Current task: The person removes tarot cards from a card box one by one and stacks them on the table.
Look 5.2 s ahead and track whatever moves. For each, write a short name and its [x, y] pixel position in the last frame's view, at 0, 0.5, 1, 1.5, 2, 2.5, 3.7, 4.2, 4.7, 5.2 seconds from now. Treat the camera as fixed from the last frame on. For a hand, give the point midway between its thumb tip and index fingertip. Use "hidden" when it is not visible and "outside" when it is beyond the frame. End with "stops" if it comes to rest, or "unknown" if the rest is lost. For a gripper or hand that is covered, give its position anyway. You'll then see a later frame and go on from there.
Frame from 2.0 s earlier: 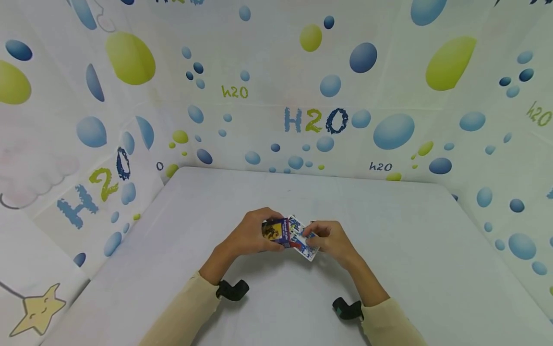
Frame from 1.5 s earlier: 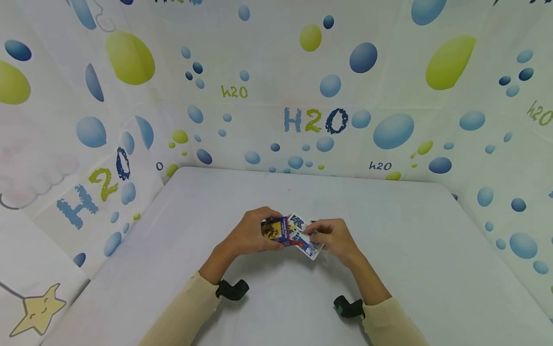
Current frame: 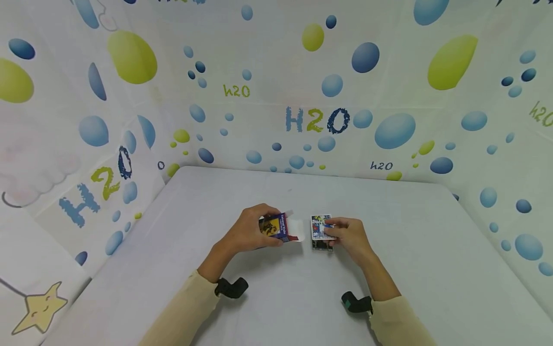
tarot card with blue, white and red picture: [322, 228] [321, 231] [321, 234] [322, 235] [322, 234] [322, 235] [322, 235] [321, 240] [321, 240] hidden
right hand: [318, 226] [318, 229] [319, 233] [318, 234] [318, 235] [318, 234] [317, 237] [313, 228] [298, 225] [290, 233]

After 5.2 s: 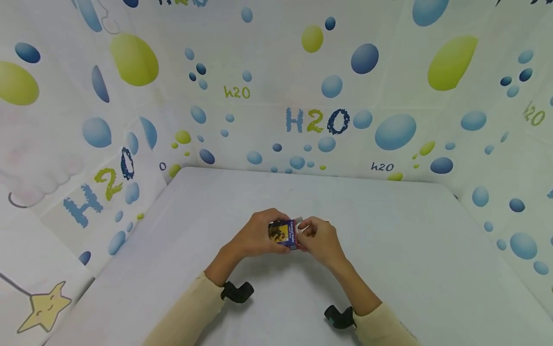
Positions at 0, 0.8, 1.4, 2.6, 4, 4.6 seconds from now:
purple and yellow tarot card box: [282, 233] [281, 232] [280, 230] [279, 228] [276, 223] [273, 221]
left hand: [284, 236] [284, 235] [283, 233] [282, 231] [279, 225] [276, 222]
right hand: [291, 233] [292, 231] [293, 228] [295, 226] [303, 225] [305, 226]

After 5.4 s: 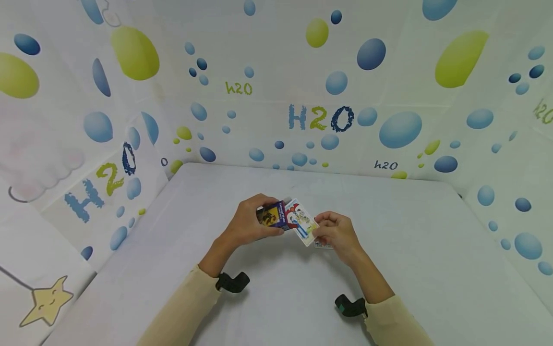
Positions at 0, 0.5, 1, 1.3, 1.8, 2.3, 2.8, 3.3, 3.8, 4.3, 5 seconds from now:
white tarot card with blue figure and red wings: [302, 222] [303, 221] [304, 226] [306, 229] [310, 226] [321, 219] [326, 222] [326, 228] stops
right hand: [308, 226] [305, 222] [302, 228] [303, 226] [307, 223] [319, 216] [321, 219] [320, 224] [320, 226] stops

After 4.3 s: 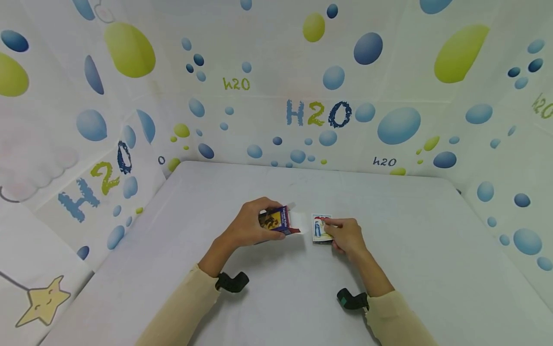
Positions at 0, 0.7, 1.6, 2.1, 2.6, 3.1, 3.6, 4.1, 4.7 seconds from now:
purple and yellow tarot card box: [274, 219] [274, 220] [275, 221] [275, 220] [277, 222] [281, 224] [285, 229] [285, 228] [282, 225]
left hand: [278, 221] [277, 222] [278, 222] [278, 222] [281, 223] [285, 226] stops
right hand: [318, 224] [317, 227] [318, 227] [317, 216] [307, 210] [294, 219] [293, 226] [295, 224] [298, 218]

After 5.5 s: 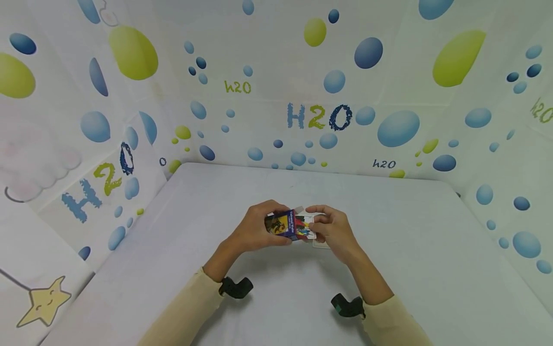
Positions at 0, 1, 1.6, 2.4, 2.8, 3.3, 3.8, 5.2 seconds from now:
purple and yellow tarot card box: [280, 224] [276, 220] [274, 218] [272, 216] [271, 216] [274, 220] [278, 222] [273, 219]
black tarot card with yellow and red picture: [305, 226] [305, 223] [304, 221] [303, 218] [303, 219] [304, 223] [307, 227] [326, 221]
left hand: [286, 226] [282, 221] [279, 218] [275, 216] [275, 216] [278, 221] [281, 225] [276, 220]
right hand: [301, 217] [306, 216] [309, 216] [308, 215] [308, 217] [307, 219] [304, 225] [322, 217]

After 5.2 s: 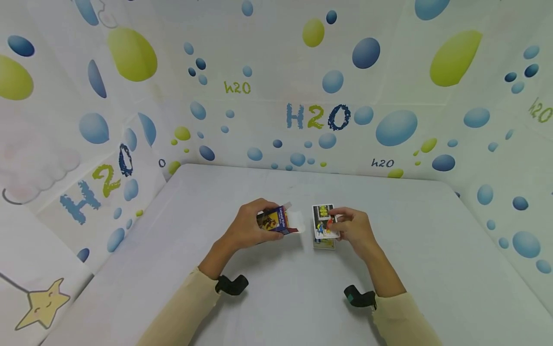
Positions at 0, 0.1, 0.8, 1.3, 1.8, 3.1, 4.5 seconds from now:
purple and yellow tarot card box: [272, 220] [272, 220] [272, 220] [272, 221] [272, 221] [276, 224] [285, 230]
black tarot card with yellow and red picture: [325, 222] [326, 224] [323, 230] [323, 231] [322, 233] [322, 234] hidden
left hand: [275, 222] [275, 222] [274, 222] [275, 222] [275, 223] [278, 226] [288, 234]
right hand: [322, 218] [322, 220] [319, 227] [317, 230] [316, 233] [317, 222] [296, 230]

